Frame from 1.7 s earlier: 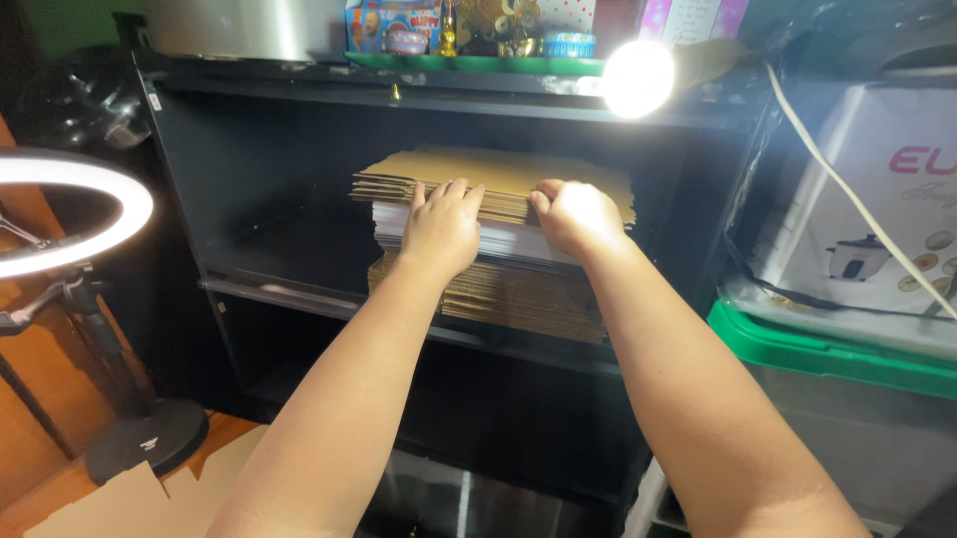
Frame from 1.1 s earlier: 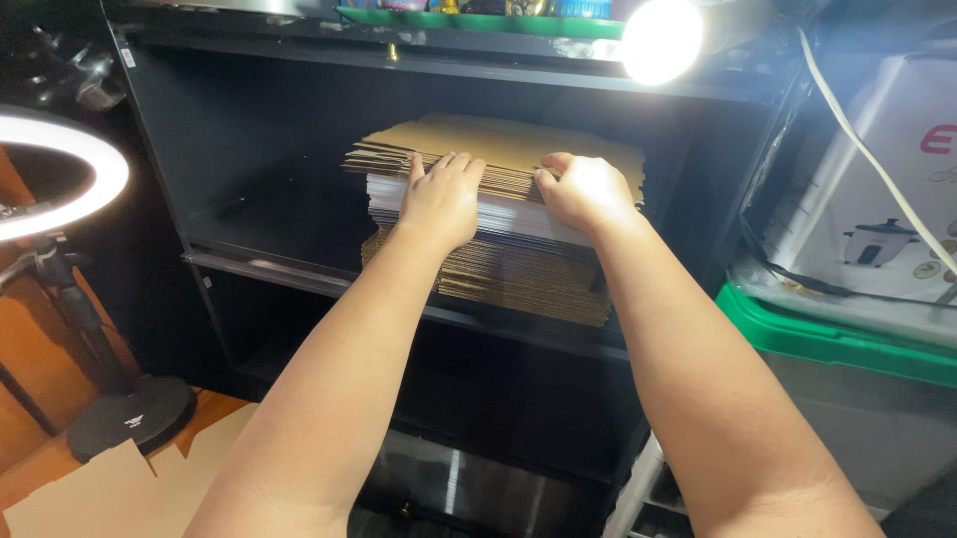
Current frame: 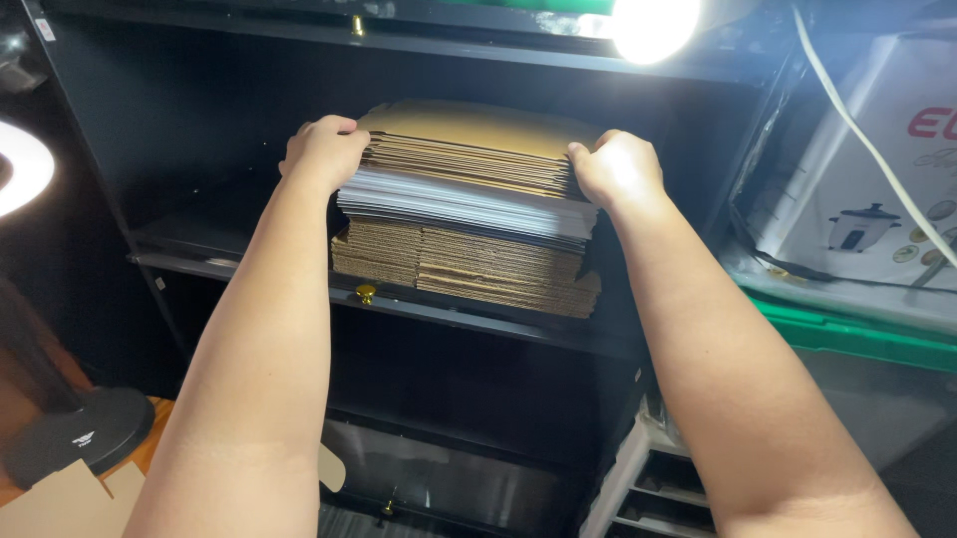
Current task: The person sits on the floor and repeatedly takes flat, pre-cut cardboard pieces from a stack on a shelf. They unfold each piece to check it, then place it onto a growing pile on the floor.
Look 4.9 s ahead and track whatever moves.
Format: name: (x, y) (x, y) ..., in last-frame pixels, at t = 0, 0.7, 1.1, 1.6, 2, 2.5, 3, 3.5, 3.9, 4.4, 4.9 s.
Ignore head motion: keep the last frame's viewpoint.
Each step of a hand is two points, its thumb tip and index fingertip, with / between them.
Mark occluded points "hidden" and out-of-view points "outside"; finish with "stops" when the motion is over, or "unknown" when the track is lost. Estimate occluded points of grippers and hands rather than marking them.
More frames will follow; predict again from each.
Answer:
brown die-cut cardboard sheet: (471, 126) (469, 135) (472, 136) (471, 134) (461, 130) (465, 147) (470, 144) (461, 175) (460, 219) (354, 303) (206, 449)
left hand: (360, 134)/(352, 127) (351, 142)/(337, 133) (351, 149)/(343, 139) (342, 149)/(328, 131) (330, 149)/(319, 119) (297, 151)/(263, 122) (404, 165)/(420, 147) (384, 213)/(396, 202) (354, 256)/(374, 248) (297, 381)/(263, 362) (135, 534)/(113, 506)
right hand: (577, 146)/(600, 151) (559, 161)/(597, 155) (564, 161)/(606, 150) (564, 160)/(608, 153) (587, 149)/(612, 147) (579, 181)/(613, 145) (548, 179)/(536, 173) (494, 276)/(491, 273) (474, 287)/(477, 283) (376, 385)/(388, 369) (349, 475)/(323, 472)

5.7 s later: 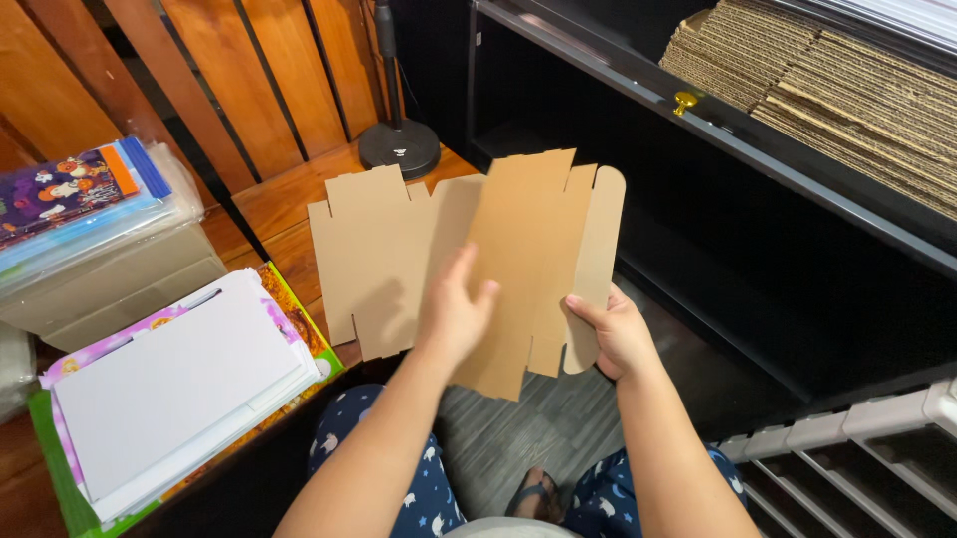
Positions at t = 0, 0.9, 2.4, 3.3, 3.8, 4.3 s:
brown die-cut cardboard sheet: (535, 262) (520, 247) (426, 238) stops
left hand: (495, 286)/(473, 247) (462, 288)/(464, 245) (340, 286)/(314, 262) (362, 290)/(335, 285) (366, 289)/(337, 283) (400, 289)/(382, 267)
right hand: (559, 296)/(569, 282) (558, 276)/(559, 257) (539, 245)/(542, 231) (533, 246)/(554, 229) (532, 249)/(552, 232) (476, 267)/(476, 251)

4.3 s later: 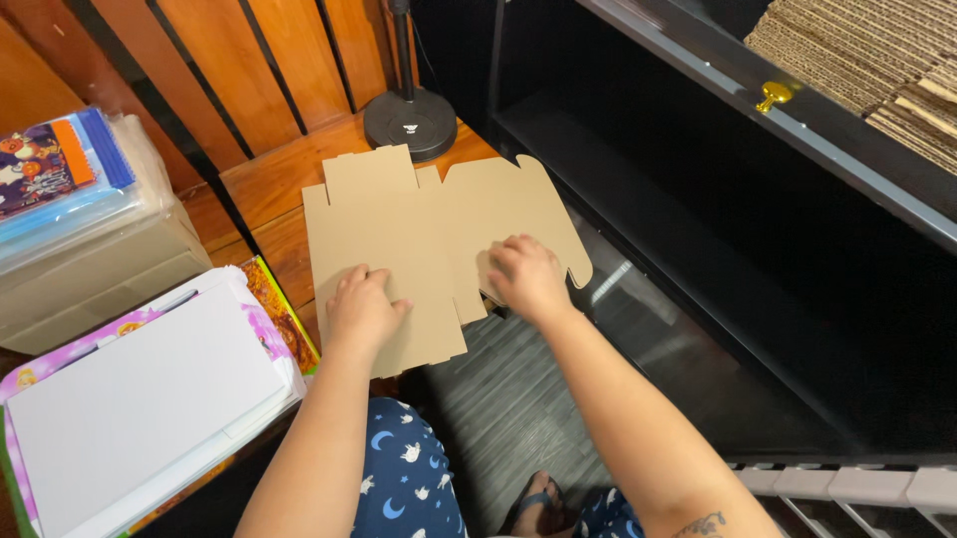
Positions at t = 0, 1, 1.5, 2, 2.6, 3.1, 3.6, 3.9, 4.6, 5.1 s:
brown die-cut cardboard sheet: (434, 251) (454, 265) hidden hidden hidden hidden hidden hidden hidden hidden
left hand: (402, 300)/(384, 272) (414, 297)/(404, 270) (534, 167)/(522, 118) outside outside outside outside outside outside outside
right hand: (490, 273)/(491, 254) (490, 288)/(496, 278) (772, 169)/(775, 159) outside outside outside outside outside outside outside

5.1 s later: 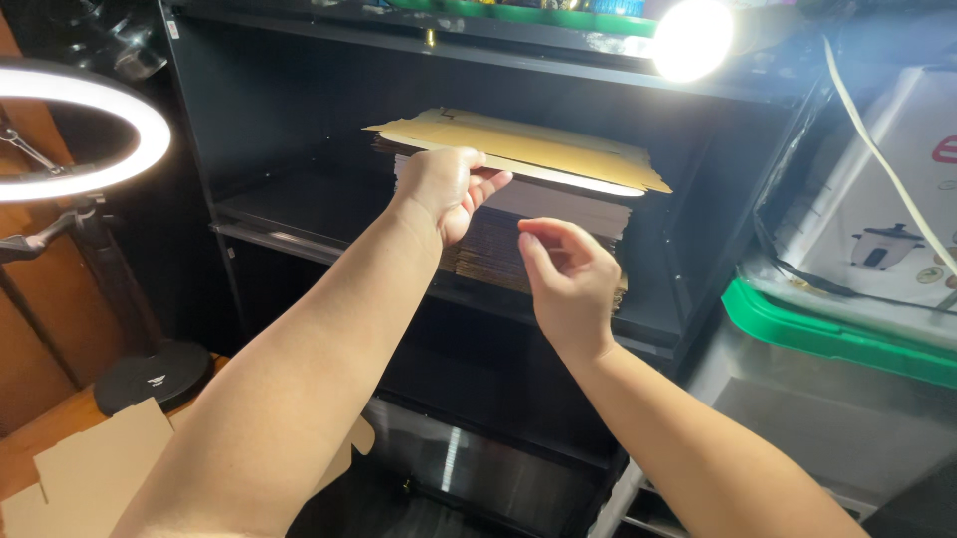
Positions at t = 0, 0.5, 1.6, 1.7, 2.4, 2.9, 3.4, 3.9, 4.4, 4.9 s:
brown die-cut cardboard sheet: (516, 149) (487, 165) (218, 313) (198, 341) (247, 457) (204, 471) (188, 475) (189, 470) (196, 483) (195, 496)
left hand: (477, 155)/(469, 157) (445, 187)/(432, 181) (274, 365)/(231, 326) (274, 377)/(230, 343) (204, 442)/(221, 416) (40, 502)/(41, 456) outside outside outside outside
right hand: (528, 232)/(521, 225) (519, 203)/(513, 206) (334, 344)/(320, 334) (327, 357)/(312, 349) (321, 389)/(329, 331) (340, 397)/(334, 334) (353, 399)/(335, 362) (353, 399)/(348, 382) (351, 427)/(348, 412) (334, 451)/(345, 421)

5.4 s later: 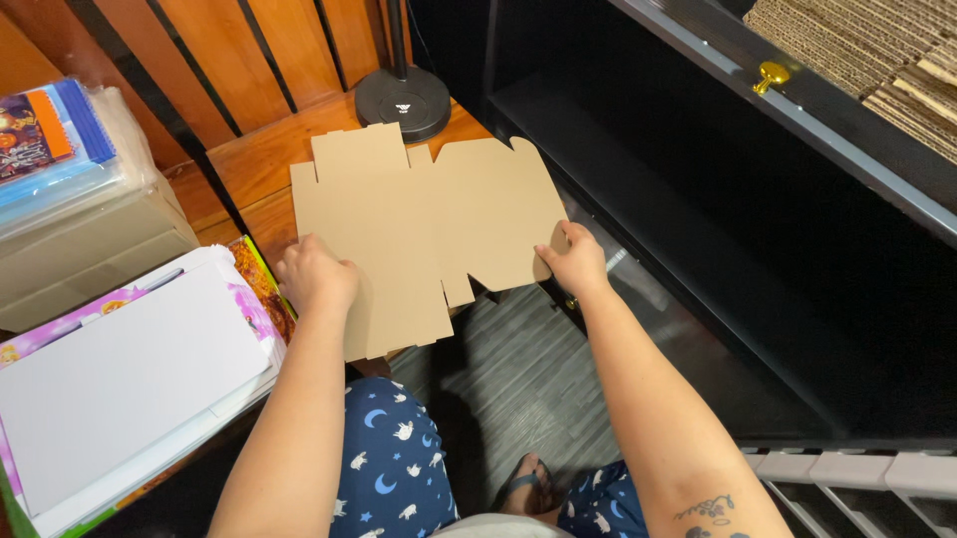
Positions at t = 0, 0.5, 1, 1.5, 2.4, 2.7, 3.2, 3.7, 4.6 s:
brown die-cut cardboard sheet: (426, 232) (426, 230) (419, 225) (415, 226) (413, 229) (413, 228) (412, 230) (411, 232) (486, 250)
left hand: (339, 267)/(314, 244) (389, 272)/(367, 248) (401, 291)/(376, 250) (399, 285)/(377, 246) (396, 288)/(374, 248) (397, 285)/(375, 244) (402, 281)/(379, 244) (395, 282)/(378, 245) (516, 175)/(523, 169)
right hand: (540, 247)/(565, 223) (489, 260)/(495, 228) (438, 281)/(446, 259) (432, 282)/(449, 265) (430, 281)/(447, 263) (430, 282)/(447, 262) (429, 284)/(446, 263) (430, 286)/(446, 263) (770, 170)/(771, 165)

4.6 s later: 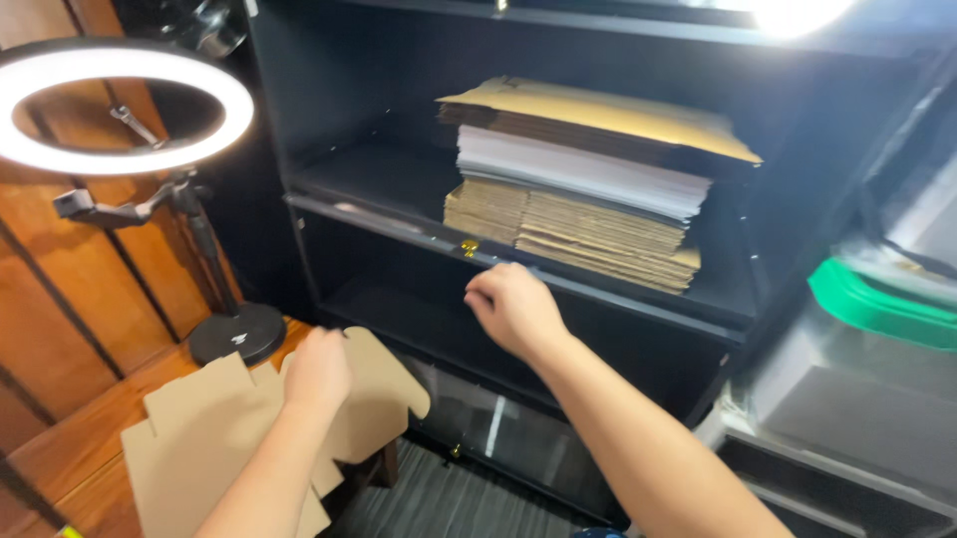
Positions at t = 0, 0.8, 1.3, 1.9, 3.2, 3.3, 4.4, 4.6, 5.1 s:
brown die-cut cardboard sheet: (598, 114) (592, 104) (596, 105) (601, 113) (520, 129) (491, 138) (290, 360) (279, 375) (305, 433)
left hand: (335, 356)/(341, 351) (512, 121)/(519, 117) (514, 109)/(513, 123) (516, 129)/(515, 122) (444, 193)/(413, 194) (418, 211)/(392, 207) (265, 424)/(255, 430) (234, 427)/(225, 429) (224, 421)/(220, 415)
right hand: (472, 299)/(474, 296) (674, 152)/(670, 143) (680, 151)/(673, 157) (673, 145)/(668, 168) (591, 211)/(594, 213) (566, 222)/(569, 224) (365, 428)/(372, 415) (403, 434)/(400, 429) (407, 406)/(401, 414)

